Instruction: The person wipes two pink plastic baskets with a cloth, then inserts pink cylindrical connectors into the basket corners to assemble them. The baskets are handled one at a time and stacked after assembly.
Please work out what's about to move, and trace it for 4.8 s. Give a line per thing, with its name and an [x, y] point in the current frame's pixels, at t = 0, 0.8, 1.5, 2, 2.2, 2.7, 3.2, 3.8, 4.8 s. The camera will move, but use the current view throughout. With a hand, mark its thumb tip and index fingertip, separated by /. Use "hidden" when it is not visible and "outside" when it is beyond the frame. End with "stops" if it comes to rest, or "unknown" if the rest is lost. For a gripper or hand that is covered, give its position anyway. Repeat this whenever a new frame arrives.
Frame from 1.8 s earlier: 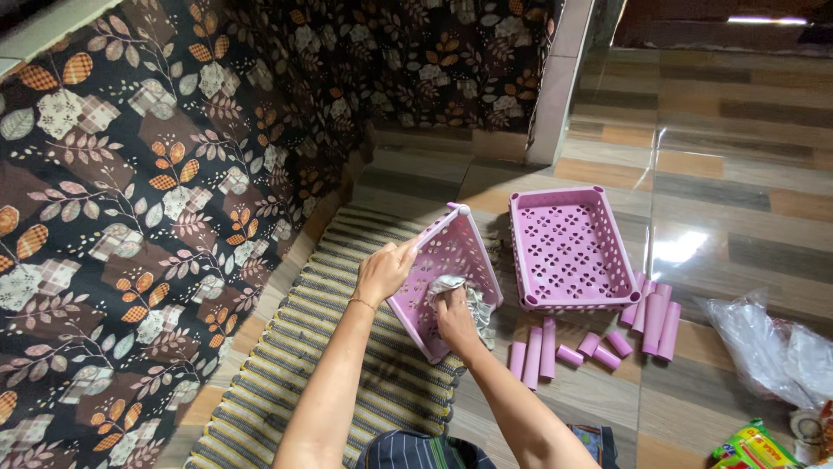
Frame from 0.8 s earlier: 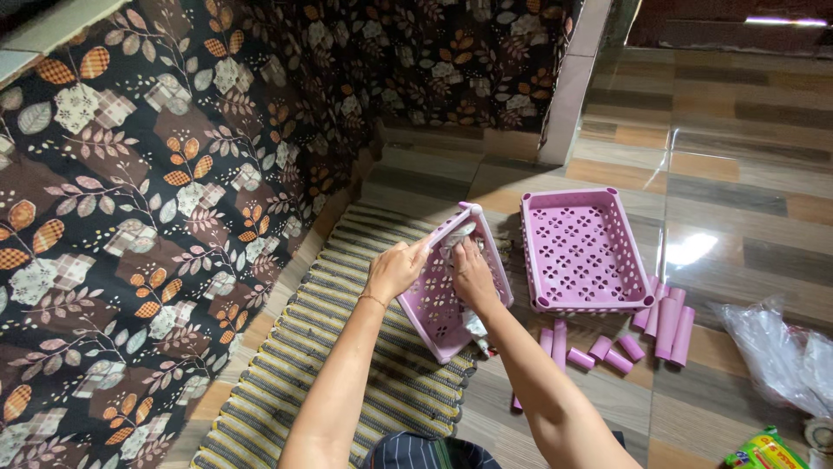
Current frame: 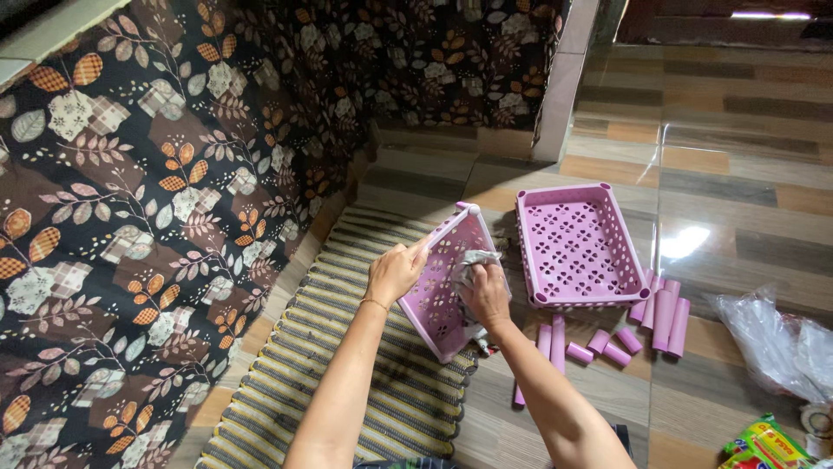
pink perforated plastic basket: [446, 281] [447, 282] [452, 284] [448, 286] [448, 286] [448, 284] [403, 251] [343, 271] [198, 277]
white patterned cloth: [474, 278] [470, 259] [486, 268] [470, 260] [461, 247] [467, 248] [421, 242] [333, 253] [303, 306]
left hand: [425, 250]/[431, 233] [425, 252]/[431, 235] [428, 256]/[430, 235] [428, 255]/[430, 233] [427, 255]/[431, 234] [423, 252]/[425, 231] [369, 228]/[368, 201] [297, 238]/[295, 218] [116, 274]/[124, 262]
right hand: [466, 285]/[474, 267] [466, 262]/[465, 251] [479, 280]/[481, 272] [462, 270]/[468, 256] [446, 247]/[456, 236] [445, 249]/[449, 235] [379, 222]/[380, 208] [318, 215]/[312, 195] [275, 261]/[279, 248]

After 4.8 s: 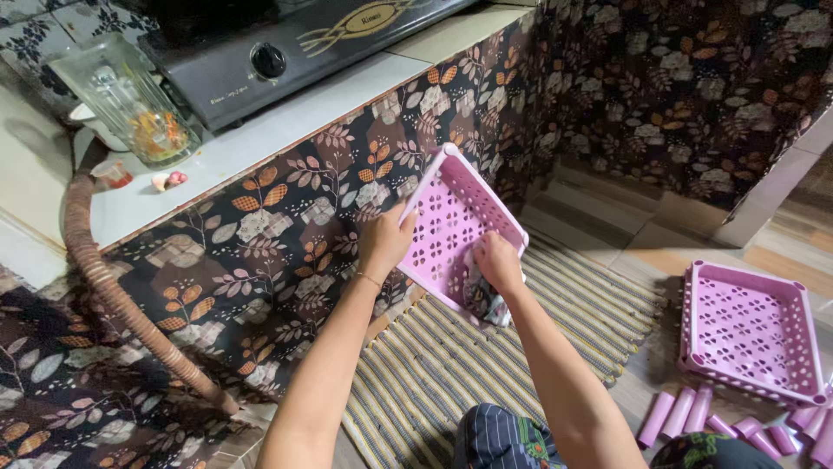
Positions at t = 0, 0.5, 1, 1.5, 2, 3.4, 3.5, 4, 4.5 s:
pink perforated plastic basket: [456, 234] [461, 246] [459, 245] [476, 246] [502, 247] [595, 260] [610, 261] [703, 292] [731, 277]
white patterned cloth: [485, 289] [458, 267] [469, 256] [489, 252] [513, 257] [611, 287] [633, 306] [699, 355] [720, 312]
left hand: [415, 212]/[413, 206] [416, 221]/[413, 226] [419, 221]/[415, 225] [442, 219]/[439, 220] [468, 216]/[465, 213] [562, 223]/[562, 209] [573, 222]/[573, 208] [671, 244]/[671, 224] [691, 233]/[688, 215]
right hand: [479, 246]/[484, 238] [437, 207]/[446, 199] [428, 245]/[428, 203] [461, 244]/[471, 206] [486, 243]/[496, 203] [608, 275]/[617, 249] [630, 285]/[641, 271] [715, 328]/[726, 324] [689, 319]/[707, 302]

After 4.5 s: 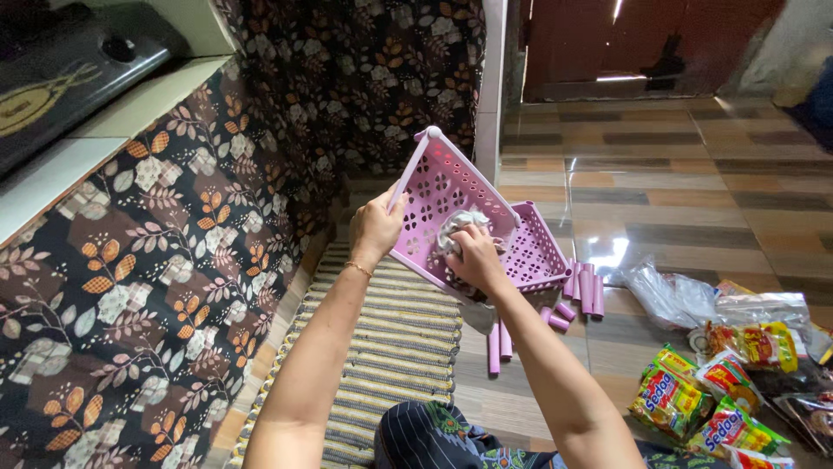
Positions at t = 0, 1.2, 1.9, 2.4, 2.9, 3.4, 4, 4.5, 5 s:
pink perforated plastic basket: [446, 215] [471, 241] [507, 177] [529, 149] [549, 117] [557, 121] [562, 133] [556, 161] [526, 145]
white patterned cloth: [465, 241] [472, 253] [530, 193] [557, 182] [561, 138] [562, 137] [559, 152] [554, 192] [542, 211]
left hand: [405, 196]/[401, 183] [437, 211]/[435, 199] [464, 157]/[460, 150] [487, 132]/[482, 128] [505, 104]/[499, 101] [515, 104]/[509, 101] [517, 117]/[511, 114] [513, 141]/[507, 134] [477, 134]/[469, 123]
right hand: [451, 256]/[455, 238] [439, 235]/[440, 217] [516, 179]/[517, 168] [544, 169]/[551, 164] [534, 145]/[541, 139] [529, 148]/[529, 138] [518, 152]/[521, 144] [550, 153]/[548, 149] [552, 183]/[557, 176]

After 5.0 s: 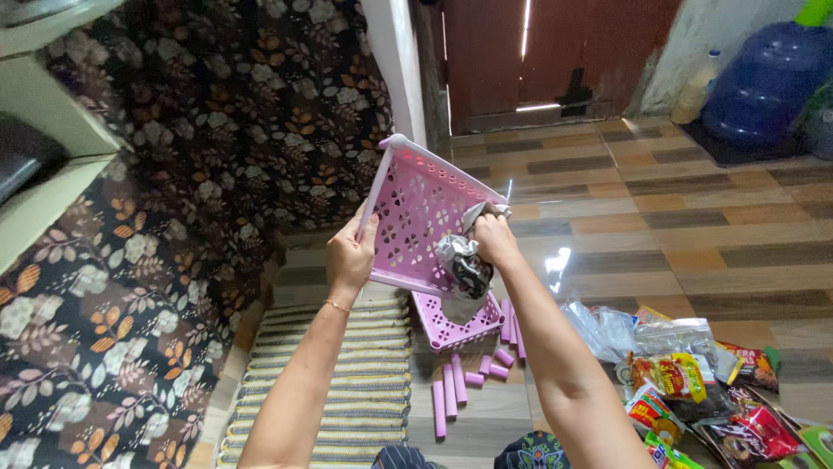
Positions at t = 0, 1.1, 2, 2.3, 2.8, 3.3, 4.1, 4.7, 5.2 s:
pink perforated plastic basket: [427, 219] [395, 261] [379, 264] [395, 275] [411, 286] [421, 280] [385, 270] [375, 284] [372, 285]
white patterned cloth: [467, 261] [373, 352] [449, 317] [448, 274] [444, 289] [461, 301] [450, 375] [467, 397] [467, 378]
left hand: [375, 215]/[369, 201] [329, 261]/[333, 267] [324, 261]/[321, 260] [348, 263]/[339, 254] [376, 273]/[372, 263] [385, 280]/[381, 266] [346, 281]/[340, 278] [325, 291]/[323, 287] [347, 304]/[337, 290]
right hand: [473, 232]/[477, 224] [348, 318]/[356, 303] [446, 314]/[443, 308] [440, 256]/[449, 238] [429, 272]/[434, 265] [453, 287]/[463, 289] [433, 373]/[434, 364] [448, 394]/[452, 388] [435, 329]/[431, 323]

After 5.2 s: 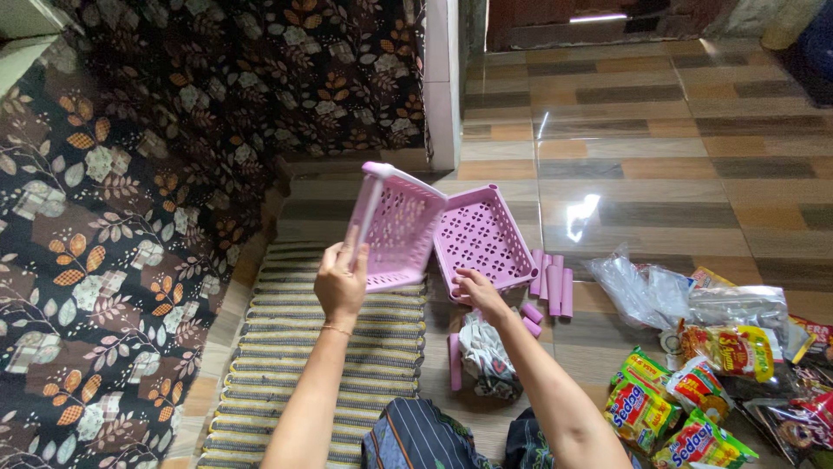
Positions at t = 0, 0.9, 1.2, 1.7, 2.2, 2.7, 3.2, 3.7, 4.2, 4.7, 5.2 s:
pink perforated plastic basket: [393, 228] [392, 271] [392, 284] [388, 275] [328, 243] [356, 267] [366, 295] [367, 303] stops
white patterned cloth: [488, 354] [488, 354] [488, 354] [488, 354] [488, 354] [488, 354] [488, 354] [488, 354] [488, 354] [506, 344] [500, 318]
left hand: [364, 248]/[353, 232] [394, 329]/[406, 305] [399, 338]/[406, 312] [385, 319]/[387, 290] [311, 282]/[291, 258] [310, 307]/[309, 296] [326, 333]/[321, 321] [335, 338]/[327, 341] [414, 308]/[398, 286] [473, 373]/[479, 347] [485, 330]/[479, 310]
right hand: [459, 278]/[455, 270] [433, 294]/[428, 289] [434, 301]/[431, 305] [423, 294]/[424, 284] [416, 300]/[415, 292] [431, 286]/[433, 282] [424, 316]/[428, 297] [427, 323]/[436, 300] [462, 324]/[472, 313] [502, 384]/[487, 333] [500, 336]/[494, 310]

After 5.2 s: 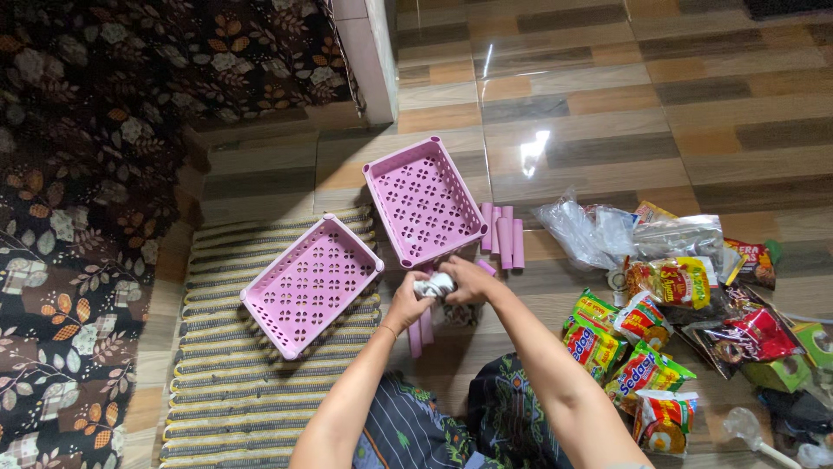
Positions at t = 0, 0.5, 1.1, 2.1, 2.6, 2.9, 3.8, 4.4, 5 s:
white patterned cloth: [442, 292] [400, 267] [279, 284] [216, 343] [216, 360] [214, 365] [214, 365] [214, 365] hidden
stack of pink perforated plastic baskets: [424, 202] [424, 202] [424, 202] [418, 201] [416, 204] [415, 203] [407, 195] [412, 209] [434, 165]
left hand: [434, 298]/[426, 278] [404, 269]/[394, 245] [274, 283]/[251, 273] [198, 342]/[167, 371] [212, 345]/[174, 370] [232, 311]/[179, 331] [393, 244]/[382, 240] [389, 252]/[383, 248] [406, 206]/[400, 200]
right hand: [449, 301]/[442, 276] [410, 281]/[405, 243] [404, 277]/[404, 257] [468, 239]/[473, 215] [466, 231]/[481, 208] [468, 228]/[479, 213] [467, 219]/[470, 212] [463, 232]/[467, 213] [487, 193]/[488, 173]

